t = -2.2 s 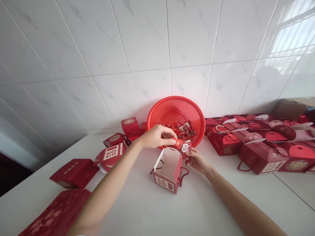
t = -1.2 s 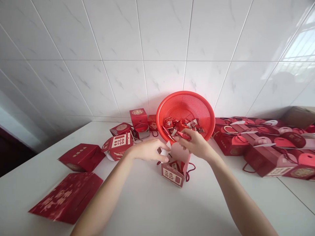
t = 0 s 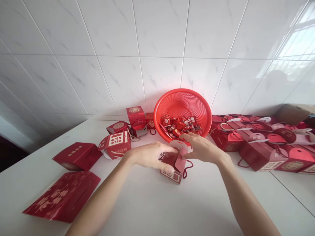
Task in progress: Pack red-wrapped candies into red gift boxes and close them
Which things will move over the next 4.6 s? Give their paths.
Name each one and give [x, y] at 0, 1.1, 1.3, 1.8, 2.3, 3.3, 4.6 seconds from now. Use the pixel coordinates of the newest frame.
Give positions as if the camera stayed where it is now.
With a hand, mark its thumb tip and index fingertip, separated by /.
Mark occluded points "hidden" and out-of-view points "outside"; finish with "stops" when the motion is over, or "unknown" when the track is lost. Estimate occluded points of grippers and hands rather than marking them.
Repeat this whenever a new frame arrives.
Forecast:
red gift box with red cord handles: [174, 164] [173, 162] [173, 163] [171, 164] [171, 164] [179, 164] [243, 154]
left hand: [174, 171]/[180, 158] [175, 161]/[178, 145] [176, 162]/[177, 151] [175, 164]/[170, 156] [176, 165]/[169, 157] [185, 151]/[187, 138] [182, 157]/[186, 142]
right hand: [182, 155]/[180, 144] [185, 156]/[182, 155] [180, 160]/[182, 157] [188, 161]/[188, 158] [183, 150]/[186, 147] [178, 147]/[183, 149] [243, 139]/[250, 144]

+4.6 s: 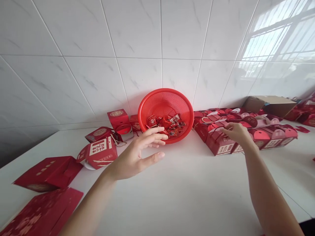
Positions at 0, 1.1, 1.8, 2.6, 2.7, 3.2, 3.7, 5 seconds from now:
right hand: [219, 129]/[225, 133] [188, 144]/[186, 143] [170, 164]/[171, 149] [176, 156]/[167, 158] [175, 156]/[169, 160] [175, 159]/[172, 167] [172, 158]/[177, 173] [179, 126]/[174, 125]

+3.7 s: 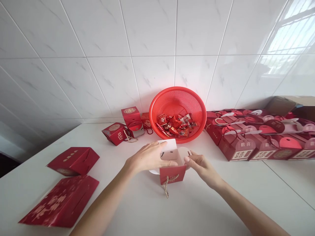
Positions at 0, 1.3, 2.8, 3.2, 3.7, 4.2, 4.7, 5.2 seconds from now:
bunch of red-wrapped candies: hidden hidden [159, 130] [161, 130] [168, 130] [172, 125] [226, 101] [228, 100]
left hand: [176, 165]/[170, 150] [174, 180]/[175, 145] [159, 124]/[158, 127] [161, 127]/[157, 126] [169, 131]/[168, 125] [165, 128]/[160, 114] [187, 121]/[192, 119] [191, 121]/[188, 121]
right hand: [183, 158]/[187, 175] [190, 126]/[185, 124] [183, 127]/[184, 125] [184, 120]/[182, 119] [173, 126]/[172, 122] [169, 125]/[166, 125] [226, 97]/[224, 101] [228, 97]/[224, 99]

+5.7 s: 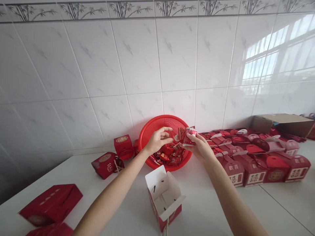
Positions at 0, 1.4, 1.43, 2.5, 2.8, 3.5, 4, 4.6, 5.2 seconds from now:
red gift box with beige rope handles: [165, 199] [165, 199] [165, 199] [165, 199] [165, 199] [171, 190] [166, 184] [166, 188] [165, 188]
bunch of red-wrapped candies: [187, 136] [195, 131] [195, 131] [192, 135] [178, 152] [168, 173] [161, 184] hidden hidden
left hand: [174, 139]/[172, 131] [186, 152]/[186, 150] [186, 152]/[186, 150] [175, 146]/[178, 145] [161, 175]/[167, 174] [162, 170]/[162, 170] [155, 171]/[157, 166] [159, 177]/[162, 175] [163, 183]/[167, 173]
right hand: [186, 133]/[185, 133] [193, 129]/[193, 130] [193, 129]/[193, 130] [191, 134]/[191, 132] [179, 154]/[178, 153] [165, 169]/[168, 169] [176, 179]/[172, 171] [171, 175]/[173, 166] [170, 184]/[172, 182]

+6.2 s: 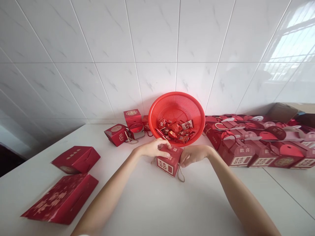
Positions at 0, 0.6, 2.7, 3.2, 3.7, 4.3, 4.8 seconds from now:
red gift box with beige rope handles: [170, 161] [169, 160] outside [307, 176] [293, 171] stops
small red gift box with gold emblem and beige rope handles: [117, 134] [117, 134] [117, 134] [117, 134] [117, 134] [117, 134] [143, 145]
left hand: [170, 157]/[170, 151] [170, 157]/[170, 150] [176, 140]/[169, 151] [178, 142]/[173, 154] [171, 151]/[168, 156] unknown
right hand: [183, 167]/[183, 170] [182, 146]/[181, 139] outside [299, 169]/outside [284, 152]/[292, 152] [207, 162]/[206, 160] [201, 166]/[199, 166]

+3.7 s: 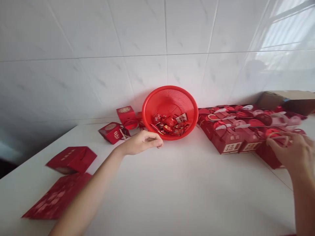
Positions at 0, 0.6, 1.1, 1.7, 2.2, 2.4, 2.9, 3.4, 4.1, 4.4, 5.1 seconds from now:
small red gift box with gold emblem and beige rope handles: [111, 132] [111, 132] [138, 140] [177, 152] [168, 160] [166, 162] [165, 162] [166, 162] [169, 159] stops
right hand: [267, 136]/[273, 135] [199, 151]/[198, 150] [193, 156]/[192, 156] [185, 152]/[183, 140] [186, 154]/[177, 148] [185, 154]/[173, 155] [184, 153]/[171, 152] [182, 154]/[172, 150] [183, 151]/[171, 150] [179, 156]/[171, 151] [178, 170]/[172, 149]

